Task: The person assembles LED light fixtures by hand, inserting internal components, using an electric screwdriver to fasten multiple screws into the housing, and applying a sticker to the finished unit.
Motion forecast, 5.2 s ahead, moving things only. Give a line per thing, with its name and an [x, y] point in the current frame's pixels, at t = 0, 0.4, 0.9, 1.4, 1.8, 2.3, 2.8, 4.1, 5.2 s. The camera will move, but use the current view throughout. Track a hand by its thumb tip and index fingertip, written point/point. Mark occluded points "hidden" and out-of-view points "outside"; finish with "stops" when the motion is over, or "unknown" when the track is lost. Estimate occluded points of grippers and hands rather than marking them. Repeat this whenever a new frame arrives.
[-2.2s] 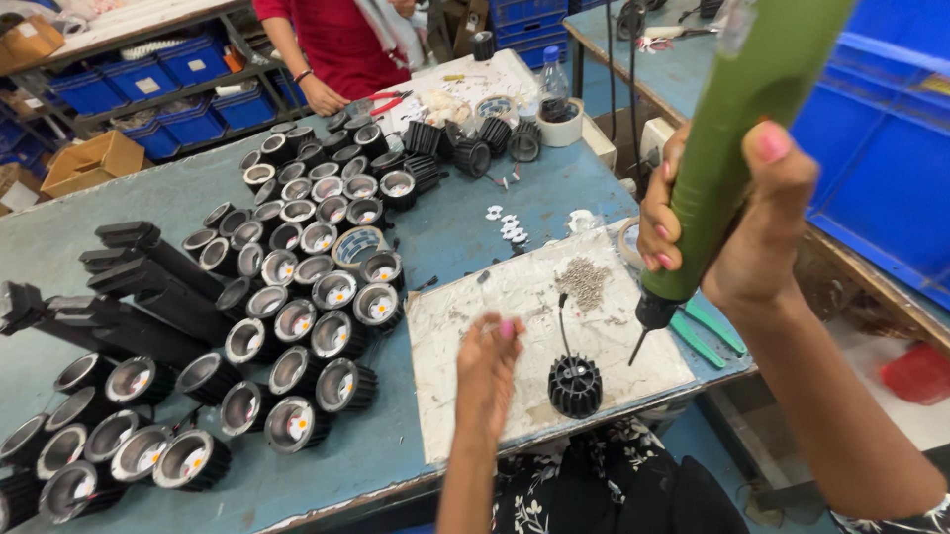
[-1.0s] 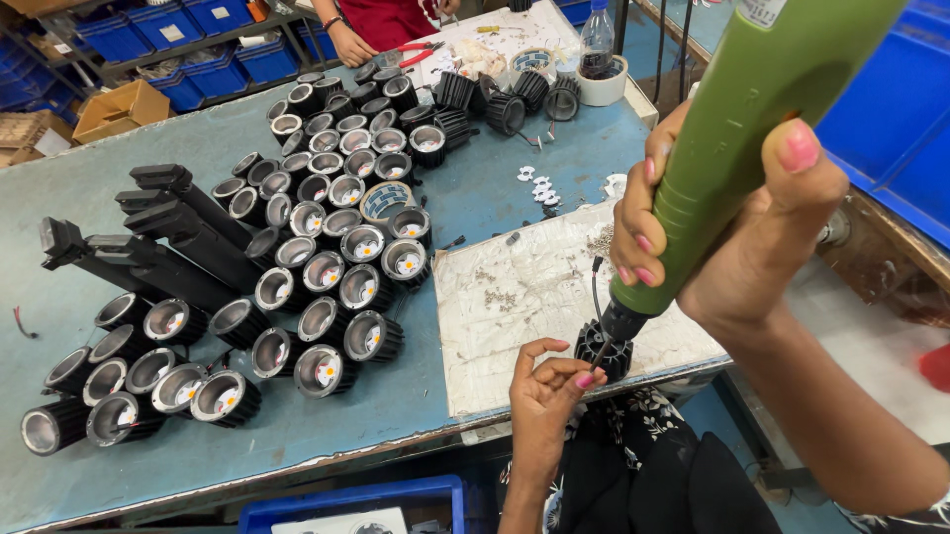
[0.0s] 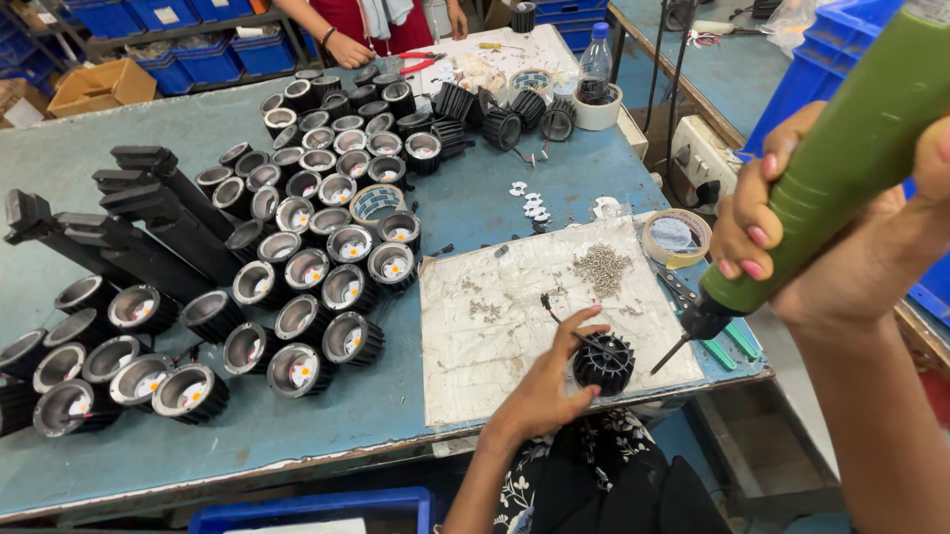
green electric screwdriver: [824, 171] [798, 181] [796, 180] [752, 178] [702, 169] [688, 155] [706, 154] [705, 159] [719, 158]
left hand: [617, 402]/[595, 305] [643, 394]/[560, 331] [601, 356]/[609, 341] [605, 353]/[605, 341] [605, 353]/[602, 341] [593, 352]/[600, 341] [610, 393]/[607, 350] [614, 392]/[606, 352] [619, 392]/[608, 343]
right hand: outside/[782, 190] [919, 203]/[770, 185] [912, 193]/[765, 190] [832, 166]/[727, 190] [736, 166]/[672, 188] [700, 177]/[646, 204] [726, 180]/[663, 201] [708, 186]/[651, 198] [740, 180]/[667, 197]

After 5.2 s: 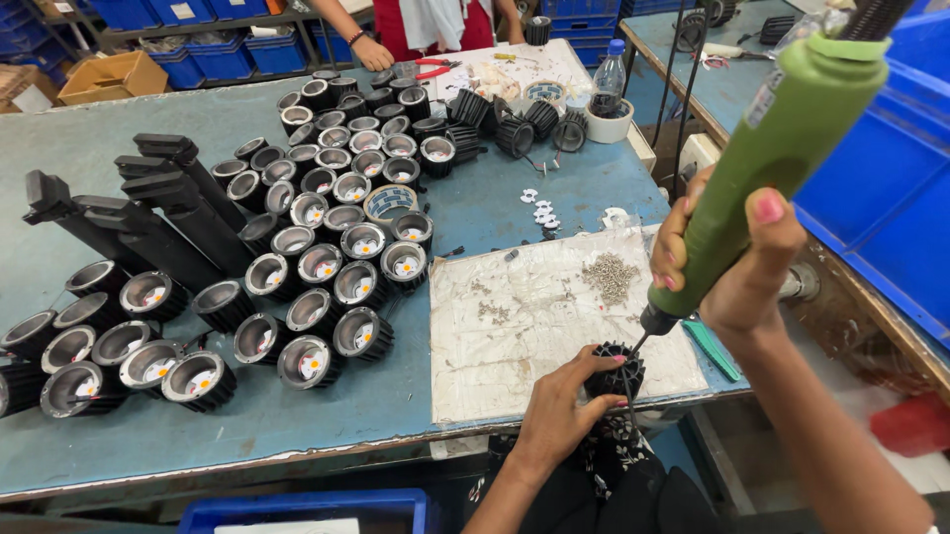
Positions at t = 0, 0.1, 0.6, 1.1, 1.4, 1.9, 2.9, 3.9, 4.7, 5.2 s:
green electric screwdriver: [754, 175] [767, 168] [741, 171] [733, 170] [727, 180] [721, 177] [756, 182] [739, 177] [709, 56] outside
black finned light housing: [613, 374] [614, 375] [610, 374] [609, 374] [610, 374] [609, 372] [607, 372] [609, 372] [500, 380] [142, 490]
left hand: [627, 403]/[618, 354] [626, 408]/[602, 347] [633, 403]/[601, 340] [633, 400]/[600, 340] [634, 402]/[600, 342] [632, 401]/[602, 343] [625, 401]/[600, 341] [629, 404]/[600, 343] [464, 374]/[498, 356] [161, 433]/[148, 428]
right hand: [779, 196]/[696, 211] [801, 194]/[709, 206] [755, 197]/[682, 213] [726, 206]/[675, 220] [632, 212]/[649, 237] [633, 213]/[651, 231] [677, 202]/[695, 210] [658, 215]/[675, 226] [682, 209]/[724, 183] [599, 357]/[626, 319]

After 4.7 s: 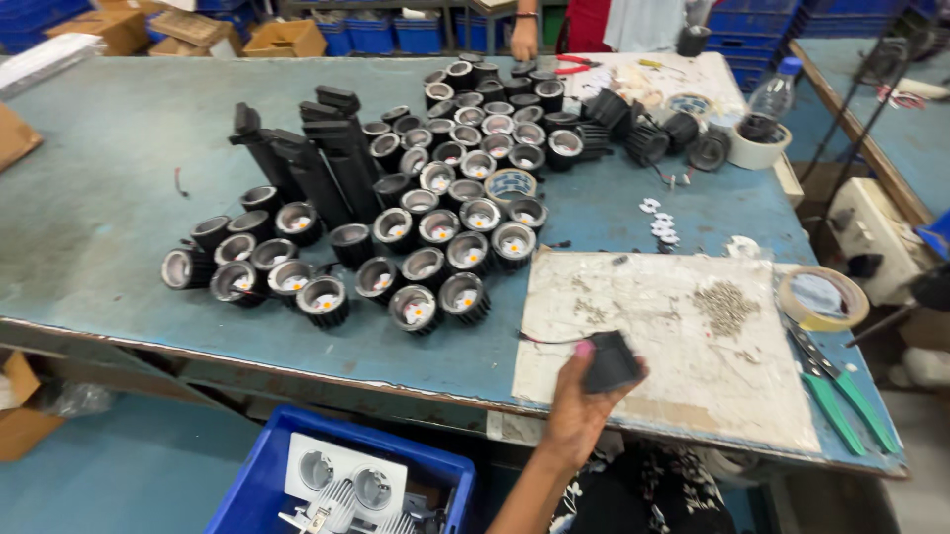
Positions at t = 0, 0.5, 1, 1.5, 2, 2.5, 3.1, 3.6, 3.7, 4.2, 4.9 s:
black finned light housing: [609, 362] [298, 361] [435, 191] [585, 150] [583, 171] stops
black finned light housing: [606, 108] [606, 108] [606, 108] [606, 108] [606, 108] [621, 106] [703, 153] [710, 435] [719, 432] [759, 422] [755, 427]
small white square LED chip: hidden hidden hidden hidden hidden hidden hidden [669, 449] [677, 445] [715, 440] [726, 427]
left hand: [576, 346]/[609, 341] [319, 323]/[308, 317] [450, 205]/[420, 187] [588, 179]/[583, 140] [613, 143]/[591, 109] [625, 119]/[603, 95] [686, 233]/[646, 133] [751, 488]/[704, 396] [750, 486]/[713, 406] [740, 464]/[704, 399] [756, 486]/[694, 400]
right hand: [879, 229]/[942, 211] [710, 375]/[752, 344] [727, 358]/[762, 334] [718, 355]/[753, 335] [711, 357]/[739, 341] [707, 340]/[727, 329] [702, 376]/[717, 349] [708, 471]/[712, 424] [724, 472]/[734, 426] [720, 469]/[715, 435] [744, 430]/[730, 415]

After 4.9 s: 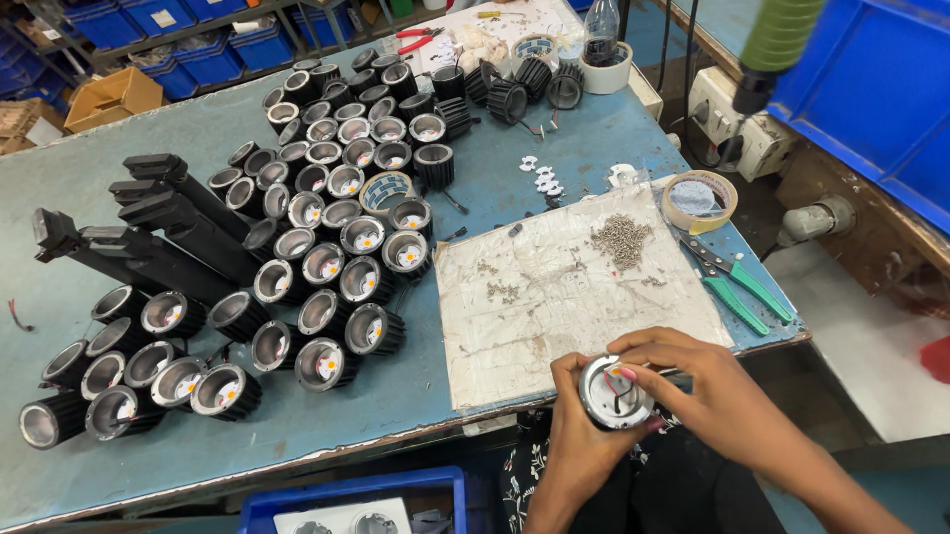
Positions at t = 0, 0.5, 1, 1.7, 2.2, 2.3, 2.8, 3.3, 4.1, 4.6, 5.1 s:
black finned light housing: [616, 393] [607, 347] [605, 355] [605, 355] [605, 355] [605, 355] [605, 355] [605, 355] [623, 367] [605, 332] [599, 332]
small white square LED chip: [617, 380] [610, 330] [603, 339] [613, 340] [608, 352] [609, 355] [620, 351] [615, 352] [610, 359] [604, 333] [603, 332]
left hand: [661, 421]/[589, 360] [647, 378]/[580, 309] [606, 354]/[599, 338] [608, 356]/[604, 335] [601, 351]/[604, 339] [605, 354]/[608, 341] [623, 380]/[603, 361] [611, 370]/[608, 347] [609, 357]/[601, 357] [597, 325]/[597, 325] [593, 327]/[594, 325]
right hand: [631, 378]/[619, 365] [616, 329]/[616, 331] [617, 350]/[615, 336] [626, 350]/[624, 331] [623, 362]/[616, 346] [622, 368]/[614, 343] [630, 360]/[628, 343] [628, 363]/[633, 348] [615, 410]/[626, 332] [604, 371]/[607, 304] [793, 427]/[806, 356]

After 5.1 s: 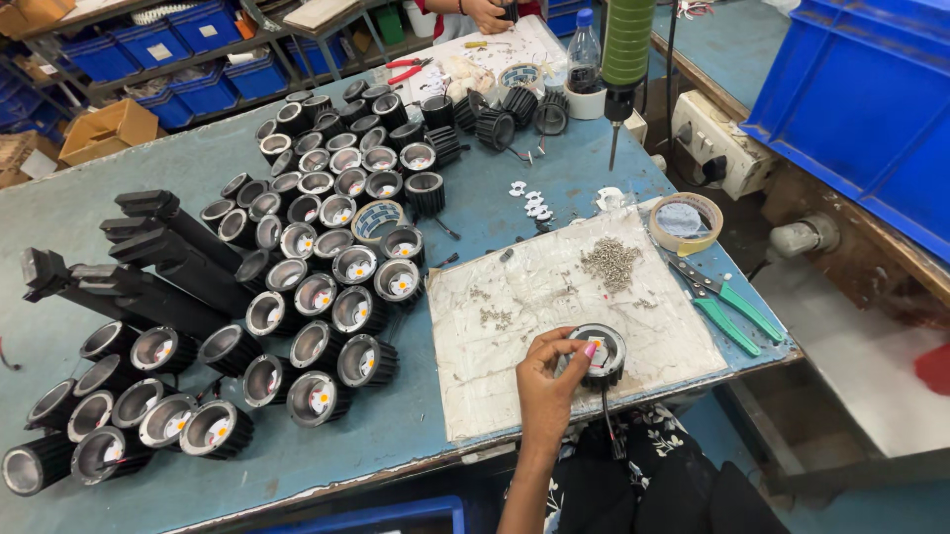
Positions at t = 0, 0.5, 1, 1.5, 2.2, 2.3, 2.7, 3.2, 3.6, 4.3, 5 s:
thin paste applicator strip: hidden hidden [611, 343] [696, 229] [696, 214] [698, 210] [680, 214] [678, 221] [693, 217] [635, 302] [637, 349]
left hand: [588, 351]/[589, 349] [588, 356]/[588, 351] [595, 360]/[592, 348] [588, 348]/[597, 357] [601, 345]/[607, 349] [601, 345]/[609, 347] [601, 347]/[607, 348] [600, 346]/[604, 344] [601, 350]/[606, 345] [606, 363]/[608, 353] [614, 370]/[613, 354]
right hand: [790, 450]/[799, 377] [787, 398]/[786, 357] [613, 357]/[607, 341] [701, 243]/[700, 229] [703, 209]/[701, 204] [702, 206]/[699, 199] [694, 222]/[681, 209] [698, 224]/[679, 218] [707, 211]/[703, 212] [666, 295]/[655, 298] [665, 369]/[651, 344]

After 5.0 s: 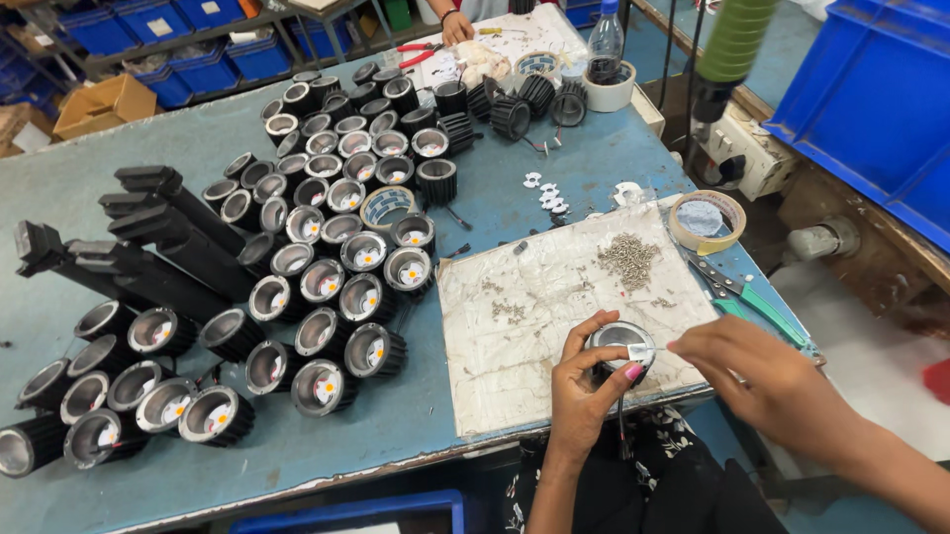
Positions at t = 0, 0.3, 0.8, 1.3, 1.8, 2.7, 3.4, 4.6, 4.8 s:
right hand: [694, 371]/[678, 344] [709, 397]/[671, 363] [699, 362]/[683, 344] [706, 381]/[676, 356] [702, 362]/[684, 348] [691, 354]/[676, 342] [716, 394]/[690, 371] [703, 356]/[691, 346] [709, 349]/[698, 338]

